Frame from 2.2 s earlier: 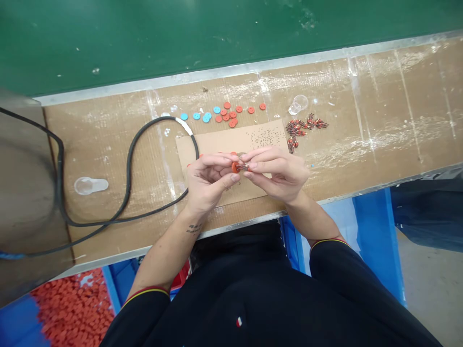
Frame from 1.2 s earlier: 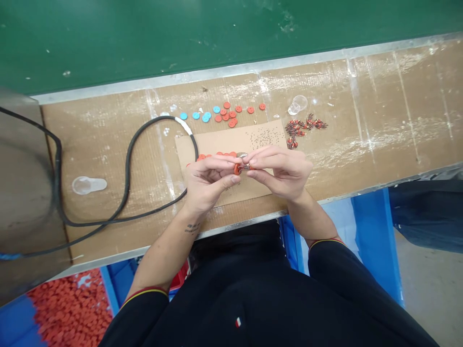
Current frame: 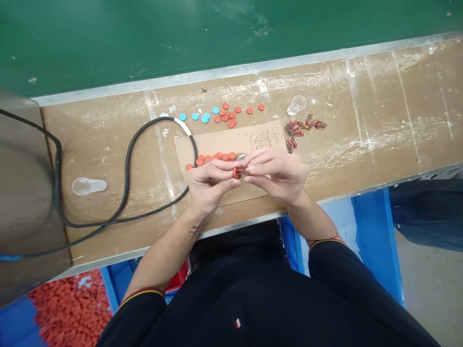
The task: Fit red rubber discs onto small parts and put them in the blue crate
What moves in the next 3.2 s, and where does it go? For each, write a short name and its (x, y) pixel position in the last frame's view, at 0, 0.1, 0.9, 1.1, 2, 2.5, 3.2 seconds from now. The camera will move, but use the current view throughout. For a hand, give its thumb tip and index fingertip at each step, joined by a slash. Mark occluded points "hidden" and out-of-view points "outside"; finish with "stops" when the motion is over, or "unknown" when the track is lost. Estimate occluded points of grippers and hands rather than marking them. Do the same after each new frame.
left hand: (240, 184)/(232, 177) (240, 184)/(232, 178) (231, 189)/(230, 178) (232, 189)/(233, 179) (235, 177)/(231, 173) (233, 182)/(235, 175) (236, 193)/(235, 178)

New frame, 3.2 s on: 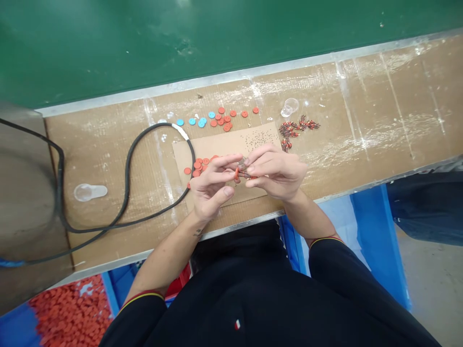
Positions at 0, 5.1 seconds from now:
small red and dark figurine: (246, 174) (340, 184)
right hand: (241, 188)/(244, 178) (335, 182)/(340, 177)

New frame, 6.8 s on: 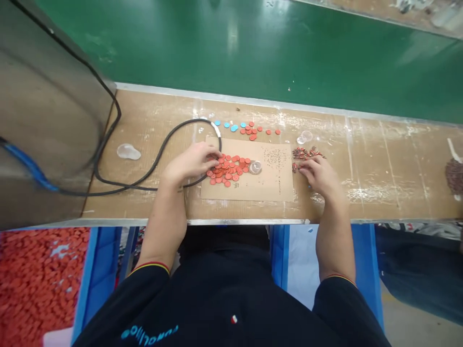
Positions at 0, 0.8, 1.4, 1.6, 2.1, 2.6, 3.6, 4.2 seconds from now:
small red and dark figurine: (297, 167) (295, 144) (290, 145) (291, 143) (284, 150) (279, 159) (300, 149) (301, 149)
red rubber disc: hidden hidden (218, 156) (219, 157) (220, 135) (222, 139) (246, 137) (246, 137)
left hand: (217, 162)/(220, 162) (217, 171)/(219, 168) (219, 161)/(220, 156) (219, 162)/(220, 159) (218, 135)/(221, 130) (224, 137)/(225, 133) (221, 140)/(224, 138) (216, 156)/(218, 159)
right hand: (300, 169)/(298, 168) (291, 147)/(298, 141) (288, 147)/(293, 141) (288, 146)/(291, 139) (275, 153)/(278, 146) (270, 164)/(277, 157) (295, 149)/(300, 145) (294, 149)/(299, 147)

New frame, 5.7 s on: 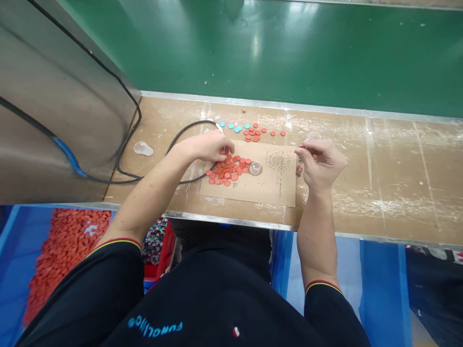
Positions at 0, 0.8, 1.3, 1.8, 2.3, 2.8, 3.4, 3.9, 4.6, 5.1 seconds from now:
small red and dark figurine: (301, 148) (309, 144) (336, 143) hidden hidden hidden (296, 174) (281, 144) (275, 147) (267, 155)
red rubber disc: (229, 154) (267, 156) (297, 158) (299, 163) (262, 214) (174, 318) (195, 179) (223, 131) (211, 125) (215, 130)
left hand: (223, 157)/(227, 158) (257, 201)/(257, 205) unknown
right hand: (294, 148)/(297, 147) (303, 144)/(305, 142) (337, 139)/(328, 138) (300, 159)/(293, 159) (267, 204)/(262, 213) (279, 284)/(287, 267) (294, 178)/(296, 162) (284, 143)/(276, 138) (271, 148)/(268, 142) (267, 159)/(261, 156)

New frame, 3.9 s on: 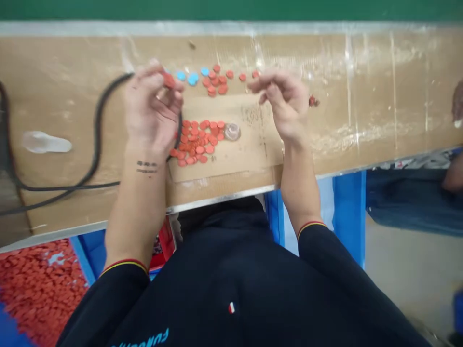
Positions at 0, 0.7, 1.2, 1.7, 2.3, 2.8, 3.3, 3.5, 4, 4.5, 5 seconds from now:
small red and dark figurine: (260, 90) (253, 96) (245, 110) (244, 116) (240, 128) (238, 132) (240, 132) (238, 131) (240, 128) (237, 131) (242, 127)
red rubber disc: (169, 80) (144, 73) (152, 78) (155, 78) (140, 79) (143, 83) (155, 83) (153, 84) (152, 84) (153, 84) (146, 83)
left hand: (173, 65)/(161, 70) (169, 50)/(146, 77) (158, 69)/(153, 71) (162, 82)/(157, 70) (165, 82)/(157, 72) (169, 82)/(158, 73) (174, 86)/(159, 74) stops
right hand: (266, 85)/(251, 82) (248, 97)/(242, 91) (246, 115)/(237, 113) (243, 120)/(235, 116) (235, 139)/(236, 133) (233, 141)/(236, 135) (235, 139)/(235, 135) (233, 139)/(234, 134) (234, 141)/(241, 133) (233, 139)/(236, 136) (238, 138)/(242, 131)

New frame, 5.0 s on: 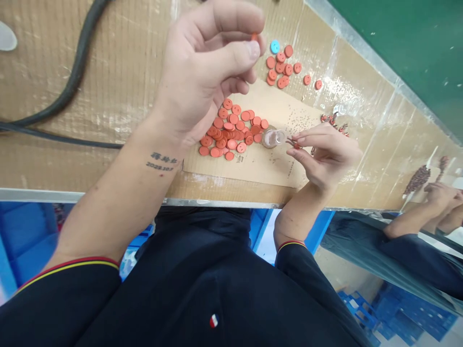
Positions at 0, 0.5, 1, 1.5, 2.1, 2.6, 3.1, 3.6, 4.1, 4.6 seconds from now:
small red and dark figurine: (294, 144) (339, 149) (314, 132) (304, 134) (311, 128) (304, 124) (355, 133) (334, 145) (331, 146) (325, 140)
red rubber disc: (255, 40) (295, 115) (282, 86) (285, 81) (280, 81) (282, 79) (288, 93) (309, 129) (306, 132) (307, 134)
left hand: (268, 60)/(262, 30) (304, 133)/(298, 111) (289, 104)/(277, 75) (298, 95)/(285, 69) (291, 99)/(271, 69) (306, 92)/(275, 68) (300, 106)/(290, 82) (318, 138)/(304, 119) (317, 145)/(304, 123) (319, 149)/(304, 126)
right hand: (285, 153)/(292, 146) (321, 152)/(334, 144) (305, 133)/(307, 130) (297, 137)/(298, 134) (305, 128)/(303, 123) (297, 126)/(294, 120) (352, 137)/(355, 120) (331, 153)/(316, 155) (325, 149)/(320, 138) (322, 147)/(322, 140)

